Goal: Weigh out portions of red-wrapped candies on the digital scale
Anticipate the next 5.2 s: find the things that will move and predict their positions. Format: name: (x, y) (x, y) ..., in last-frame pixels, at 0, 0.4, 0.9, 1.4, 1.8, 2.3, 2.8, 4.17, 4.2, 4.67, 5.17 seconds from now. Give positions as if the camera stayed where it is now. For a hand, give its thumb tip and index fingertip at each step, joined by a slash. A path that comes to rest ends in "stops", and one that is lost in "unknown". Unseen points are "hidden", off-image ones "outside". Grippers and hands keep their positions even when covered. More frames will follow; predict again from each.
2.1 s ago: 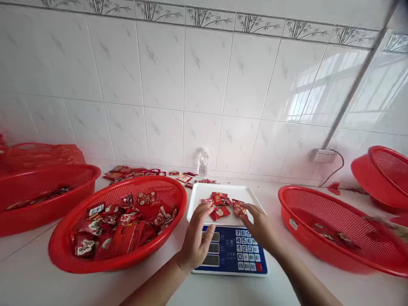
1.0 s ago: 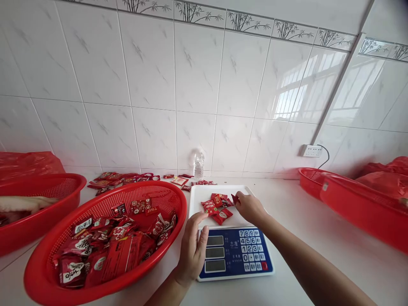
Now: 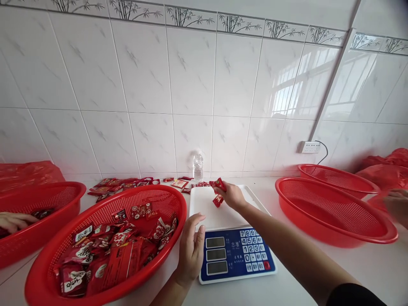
bunch of red-wrapped candies: (218, 190) (261, 171) (309, 194) hidden hidden hidden hidden hidden hidden hidden hidden
bunch of red-wrapped candies: hidden hidden hidden hidden hidden hidden hidden (149, 237) (149, 236) (203, 202) (212, 219)
left hand: (202, 228)/(206, 219) (203, 227)/(206, 218) (205, 228)/(209, 219) (210, 235)/(215, 227) (193, 222)/(196, 203) (161, 262)/(180, 223) (169, 251)/(172, 237) (161, 228)/(160, 226) (162, 225)/(160, 224) (205, 196)/(202, 195) (179, 218)/(180, 212)
right hand: (215, 187)/(219, 191) (261, 161)/(260, 172) (303, 182)/(309, 184) (255, 226)/(255, 219) (255, 236)/(254, 231) (256, 239)/(255, 234) (256, 240)/(255, 234) (250, 241)/(247, 235) stops

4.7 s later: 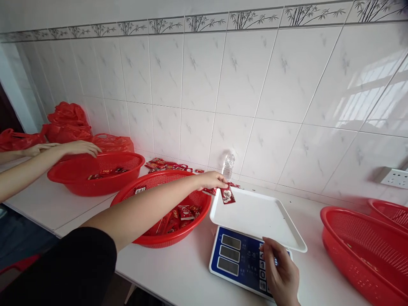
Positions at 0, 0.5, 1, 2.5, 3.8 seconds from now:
bunch of red-wrapped candies: (226, 195) (234, 212) stops
left hand: (230, 189)/(227, 188) (202, 202)/(204, 197) (186, 235)/(194, 231) (188, 219)/(193, 205) (197, 183)/(203, 178)

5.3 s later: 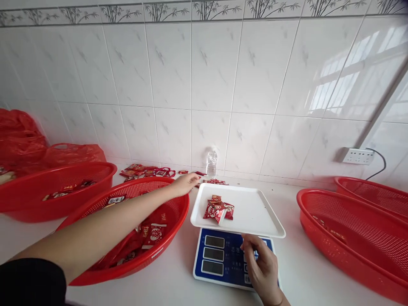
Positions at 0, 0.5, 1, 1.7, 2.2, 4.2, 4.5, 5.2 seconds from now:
left hand: (200, 183)/(200, 184) (160, 218)/(166, 209) unknown
right hand: (248, 243)/(243, 239) (249, 248)/(246, 243) (247, 246)/(243, 242) (245, 244)/(241, 240) (246, 243)/(241, 239) (214, 207)/(216, 192) unknown

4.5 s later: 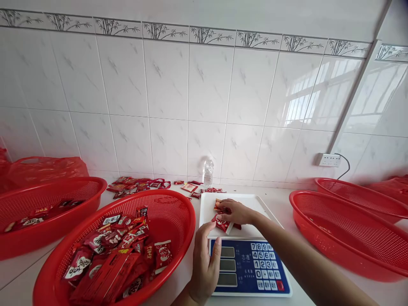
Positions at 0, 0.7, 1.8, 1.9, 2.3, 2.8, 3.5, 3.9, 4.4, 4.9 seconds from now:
bunch of red-wrapped candies: (227, 218) (229, 216) (228, 198) (229, 195) (238, 195) (230, 202) (231, 201) (235, 202) (230, 204) (226, 207)
left hand: (216, 240)/(215, 224) (217, 239)/(217, 225) (220, 238)/(221, 225) (220, 239)/(221, 226) (219, 239)/(221, 228) (218, 239)/(221, 228) (218, 240)/(222, 230) (227, 224)/(224, 211) (228, 201)/(223, 194) (217, 201)/(214, 195)

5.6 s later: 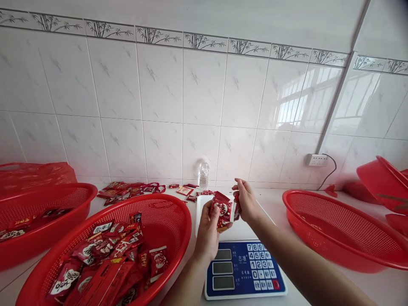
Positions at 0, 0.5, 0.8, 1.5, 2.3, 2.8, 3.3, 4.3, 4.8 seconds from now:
bunch of red-wrapped candies: (224, 210) (224, 210) (219, 208) (213, 205) (227, 203) (236, 207) (242, 208) (245, 216) (248, 215)
left hand: (219, 207)/(218, 202) (225, 210)/(221, 201) (220, 208)/(216, 199) (214, 206)/(210, 201) (234, 210)/(231, 198) (244, 214)/(240, 200) (247, 213)/(237, 196) (252, 226)/(246, 203) (246, 220)/(244, 200)
right hand: (238, 181)/(234, 180) (232, 191)/(231, 186) (230, 192)/(228, 189) (226, 217)/(225, 211) (243, 197)/(235, 197) (250, 199)/(237, 200) (247, 203)/(240, 201) unknown

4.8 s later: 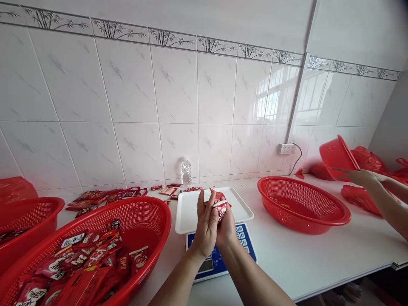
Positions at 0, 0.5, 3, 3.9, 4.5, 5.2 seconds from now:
bunch of red-wrapped candies: (219, 206) (229, 206) hidden hidden hidden hidden
left hand: (216, 210)/(215, 192) (222, 220)/(219, 199) (200, 232)/(202, 221) (146, 281)/(154, 262) (133, 249)/(126, 241) (140, 280)/(150, 251)
right hand: (221, 198)/(213, 195) (234, 194)/(227, 198) (283, 178)/(288, 178) (208, 273)/(197, 273) (208, 268)/(201, 268) (208, 263)/(203, 264)

